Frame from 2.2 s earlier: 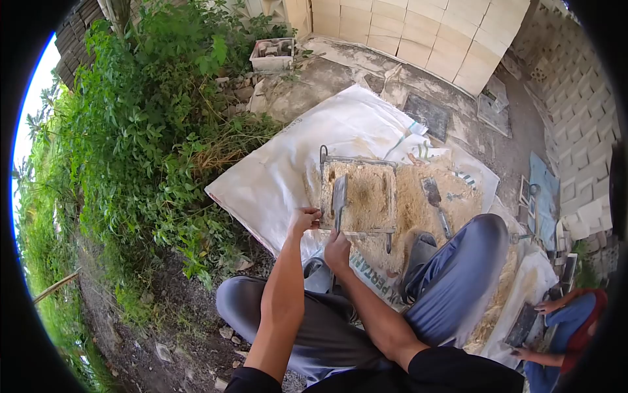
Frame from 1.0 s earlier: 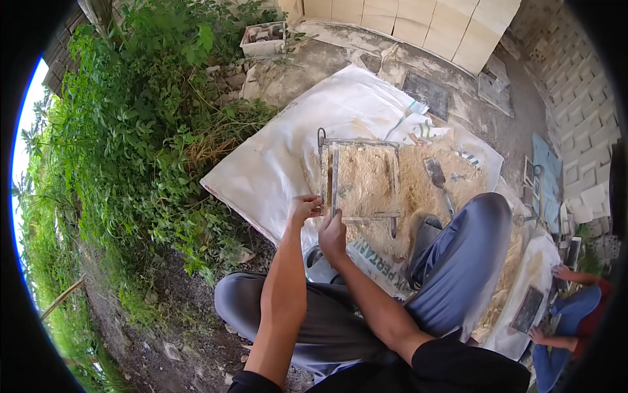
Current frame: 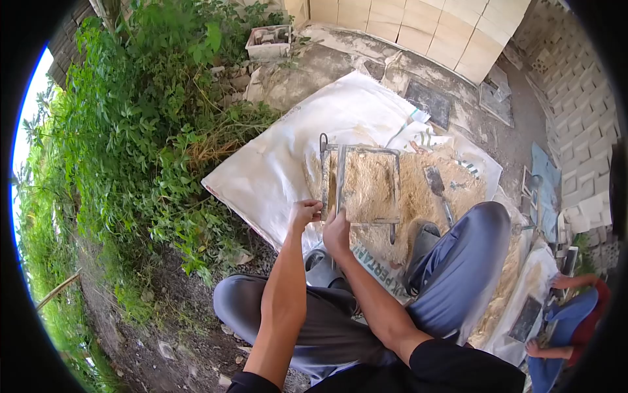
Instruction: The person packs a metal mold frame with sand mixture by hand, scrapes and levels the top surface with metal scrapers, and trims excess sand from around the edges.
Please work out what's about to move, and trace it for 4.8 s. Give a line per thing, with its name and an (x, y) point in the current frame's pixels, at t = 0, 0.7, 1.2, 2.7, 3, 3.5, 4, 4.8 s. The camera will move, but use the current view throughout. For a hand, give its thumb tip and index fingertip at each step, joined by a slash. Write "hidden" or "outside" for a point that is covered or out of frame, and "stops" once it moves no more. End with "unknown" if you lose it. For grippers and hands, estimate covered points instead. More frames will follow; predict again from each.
long flat metal tamping paddle: (341, 183) (341, 186) (342, 188) (427, 112) (456, 114) (459, 114) (440, 120) (378, 175)
left hand: (320, 205)/(319, 206) (321, 203)/(319, 204) (321, 203)/(319, 203) (358, 207)/(342, 187) (381, 184)/(365, 167) (379, 196)/(369, 177) (361, 188)/(335, 180) (319, 202)/(306, 198)
right hand: (331, 212)/(333, 218) (338, 195)/(344, 201) (336, 213)/(340, 216) (427, 128)/(431, 148) (451, 120)/(454, 135) (455, 121)/(459, 134) (434, 127)/(440, 140) (382, 185)/(389, 186)

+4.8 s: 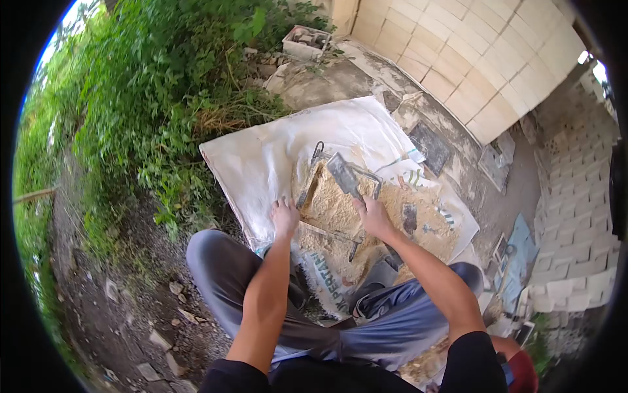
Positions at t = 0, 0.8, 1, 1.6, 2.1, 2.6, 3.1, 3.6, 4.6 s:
long flat metal tamping paddle: (354, 192) (339, 219) (342, 216) (353, 224) (361, 222) (359, 232) (357, 231) (358, 223) (358, 232)
left hand: (296, 200)/(286, 193) (296, 203)/(299, 206) (297, 205)/(300, 208) (296, 203)/(297, 207) stops
right hand: (354, 200)/(361, 204) (346, 226)/(354, 225) (342, 222)/(351, 227) (358, 230)/(369, 231) (363, 229)/(372, 232) (363, 238)/(376, 238) (364, 238)/(374, 238) (362, 231)/(372, 234) (364, 238)/(374, 240)

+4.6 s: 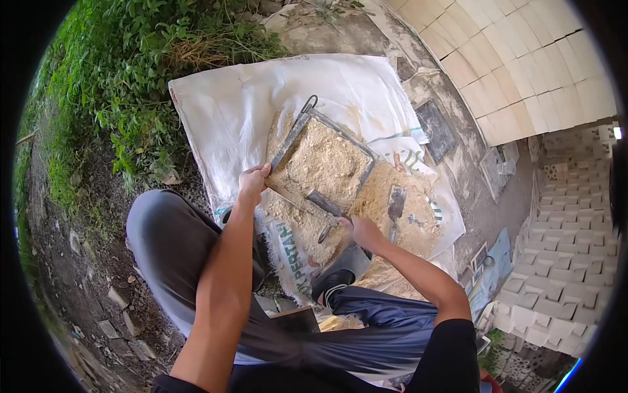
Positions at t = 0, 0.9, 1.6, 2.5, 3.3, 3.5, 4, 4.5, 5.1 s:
long flat metal tamping paddle: (337, 211) (328, 203) (317, 202) (400, 196) (396, 196) (390, 202) (384, 209) stops
left hand: (266, 164)/(268, 167) (270, 162)/(270, 166) (269, 165)/(270, 169) (279, 193)/(282, 192) (304, 221)/(302, 218) (313, 215)/(313, 213) (262, 160)/(249, 164) (288, 150)/(286, 157) (291, 139)/(282, 129)
right hand: (341, 221)/(353, 225) (333, 214)/(346, 221) (319, 212)/(335, 216) (404, 199)/(410, 209) (405, 209)/(402, 209) (387, 220)/(388, 217) (365, 175)/(374, 178) (360, 178)/(354, 181) (372, 198)/(373, 197)

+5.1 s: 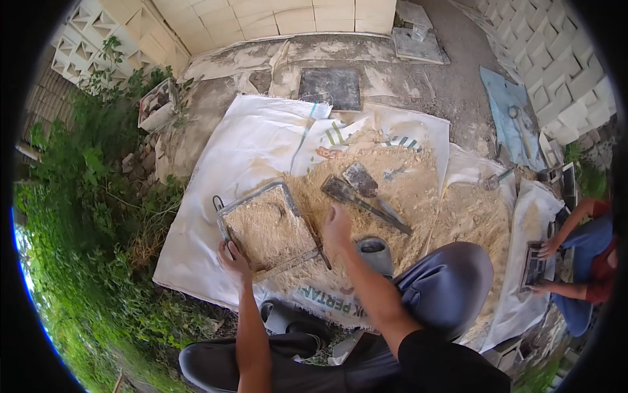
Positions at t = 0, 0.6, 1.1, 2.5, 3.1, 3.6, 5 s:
long flat metal tamping paddle: (355, 200) (355, 200) (355, 191) (394, 157) stops
small rusty metal trowel: (369, 191) (369, 191) (369, 191) (399, 217) (339, 208) (278, 204) (284, 232)
left hand: (232, 243)/(222, 243) (345, 230)/(338, 219) (330, 211)/(314, 203) (343, 226)/(337, 217) (314, 208)/(305, 199) (245, 240)/(235, 235) (246, 219)/(237, 213)
right hand: (328, 210)/(331, 205) (379, 182)/(384, 177) (365, 201)/(374, 195) (393, 236)/(399, 238) (343, 221)/(350, 223) (297, 226)/(302, 213) (288, 239)/(297, 234)

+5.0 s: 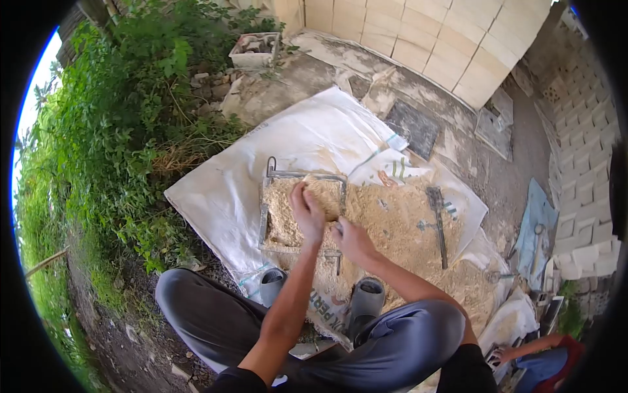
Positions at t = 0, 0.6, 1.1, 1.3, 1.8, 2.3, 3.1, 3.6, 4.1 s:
long flat metal tamping paddle: (438, 213) (438, 213) (436, 211) (437, 196) (337, 153) (299, 234) (306, 217) (303, 224) (307, 224)
small rusty metal trowel: (329, 222) (393, 225) stops
left hand: (309, 192)/(302, 182) (296, 200)/(293, 187) (335, 213)/(332, 198) (316, 213)/(315, 198) (276, 217)/(273, 203) (279, 218)/(278, 212) (281, 216)/(273, 203) stops
right hand: (333, 229)/(341, 230) (408, 228)/(414, 223) (432, 230)/(434, 234) (438, 208)/(439, 219) (353, 198)/(343, 228) (313, 256)/(309, 277) (316, 247)/(309, 270) (312, 252)/(311, 273) (317, 253)/(313, 274)

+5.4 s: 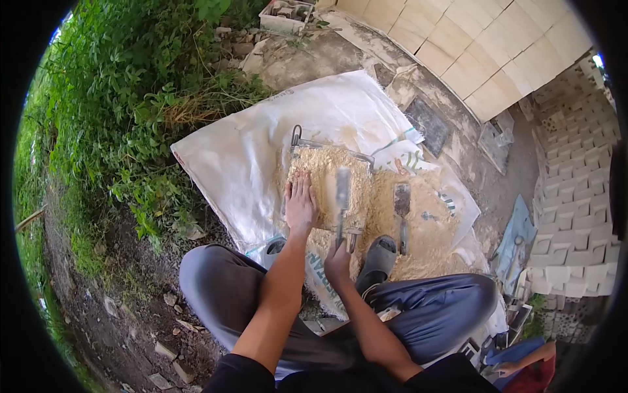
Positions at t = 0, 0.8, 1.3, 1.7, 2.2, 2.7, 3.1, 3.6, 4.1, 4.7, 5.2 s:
long flat metal tamping paddle: (341, 209) (341, 191) (337, 196) (333, 203) (331, 203) (331, 203) (349, 185) (351, 182) (364, 169) (331, 196) (333, 197)
left hand: (311, 189)/(306, 172) (312, 188)/(306, 171) (313, 186)/(306, 170) (312, 186)/(306, 170) (312, 188)/(306, 171) (313, 188)/(306, 171) (312, 188)/(305, 171) (312, 187)/(305, 171) (330, 188)/(323, 172) (314, 195)/(308, 179) (313, 200)/(310, 204)
right hand: (334, 240)/(336, 242) (339, 224)/(339, 233) (339, 227)/(339, 237) (336, 230)/(339, 238) (333, 234)/(338, 241) (336, 233)/(342, 242) (345, 214)/(344, 220) (346, 211)/(345, 221) (359, 207)/(355, 213) (334, 225)/(340, 227) (336, 226)/(341, 230)

